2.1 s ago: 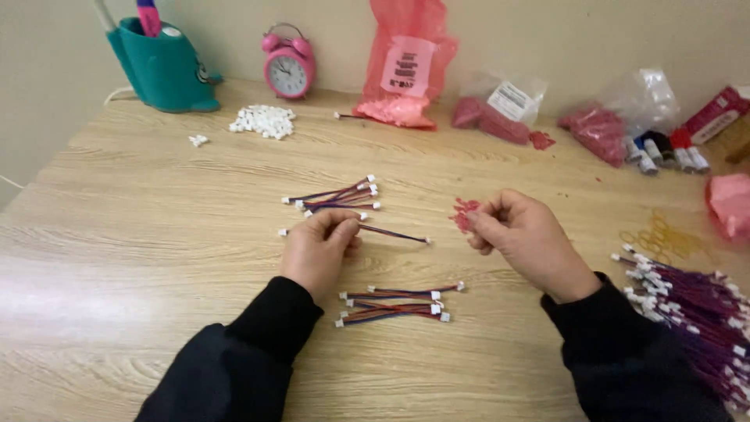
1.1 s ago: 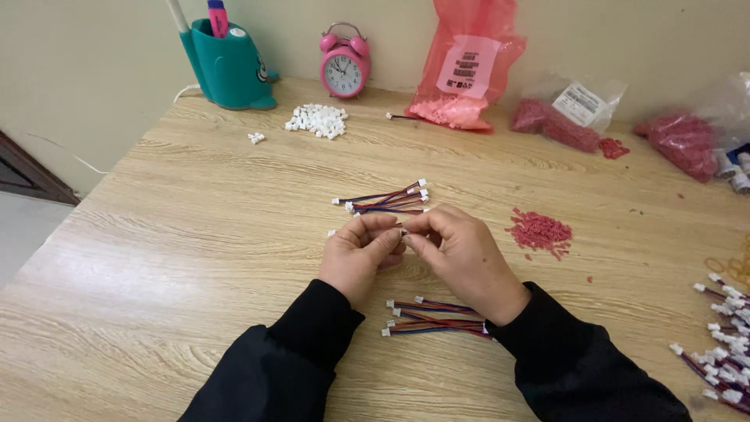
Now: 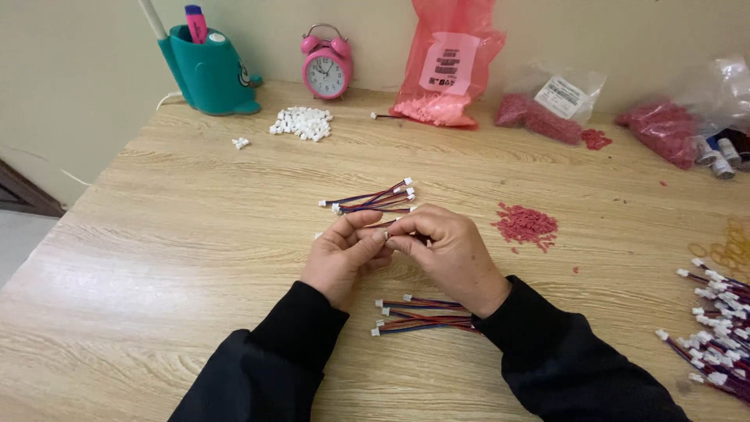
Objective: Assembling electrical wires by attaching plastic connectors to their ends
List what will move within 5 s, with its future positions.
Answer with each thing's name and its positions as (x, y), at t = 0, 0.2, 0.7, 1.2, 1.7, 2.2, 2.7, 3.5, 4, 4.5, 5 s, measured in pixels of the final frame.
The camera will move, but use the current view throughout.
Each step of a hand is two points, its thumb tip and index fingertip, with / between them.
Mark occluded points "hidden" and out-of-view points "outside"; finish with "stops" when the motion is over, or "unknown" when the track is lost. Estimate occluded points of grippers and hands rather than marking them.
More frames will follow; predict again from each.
short multicolored wire with white connectors: (388, 236) (389, 235) (388, 239) (388, 245) (374, 212) (372, 214) (372, 214) (372, 214) (372, 214) (372, 214) hidden
short multicolored wire with white connectors: (444, 302) (444, 302) (444, 302) (444, 302) (439, 299) (405, 262) (428, 274) (436, 268) (393, 233) (389, 233) (391, 238)
left hand: (382, 235)/(379, 216) (382, 234)/(380, 217) (383, 237)/(380, 217) (387, 237)/(385, 216) (339, 211)/(332, 197) (400, 266)/(406, 263) (398, 257)/(401, 270) (397, 258)/(403, 246) (389, 237)/(388, 227) (385, 235)/(383, 218) (386, 237)/(385, 218)
right hand: (387, 239)/(386, 233) (389, 237)/(389, 234) (399, 244)/(390, 239) (393, 246)/(385, 241) (412, 299)/(426, 288) (416, 262)/(421, 261) (578, 268)/(586, 269) (506, 251)/(511, 241) (392, 244)/(395, 224) (387, 240)/(384, 230) (388, 243)/(386, 229)

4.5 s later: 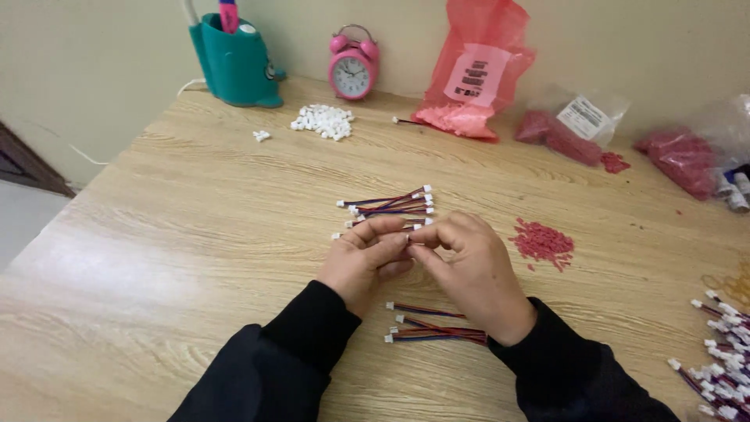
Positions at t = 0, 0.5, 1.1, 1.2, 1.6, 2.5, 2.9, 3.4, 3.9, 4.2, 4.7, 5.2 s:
short multicolored wire with white connectors: (408, 239) (410, 244) (409, 246) (410, 246) (414, 248) (397, 218) stops
short multicolored wire with white connectors: (435, 312) (435, 312) (435, 312) (435, 312) (435, 312) (425, 277) (443, 273) (446, 274) (441, 265) (439, 251) (406, 240) (406, 237)
left hand: (405, 241)/(403, 224) (406, 243)/(405, 224) (408, 243)/(406, 220) (407, 243)/(402, 219) (412, 246)/(410, 220) (407, 257)/(411, 240) (405, 257)/(410, 258) (412, 273)/(416, 263) (410, 261)/(412, 252) (412, 249)/(408, 240) (400, 237)/(402, 235) (401, 238)/(397, 224)
right hand: (410, 246)/(408, 236) (410, 249)/(409, 236) (408, 248)/(407, 249) (410, 248)/(407, 246) (419, 249)/(415, 248) (431, 279)/(436, 279) (523, 253)/(519, 248) (538, 269)/(538, 265) (532, 266)/(535, 264) (487, 255)/(481, 239) (410, 245)/(403, 234) (410, 246)/(405, 233)

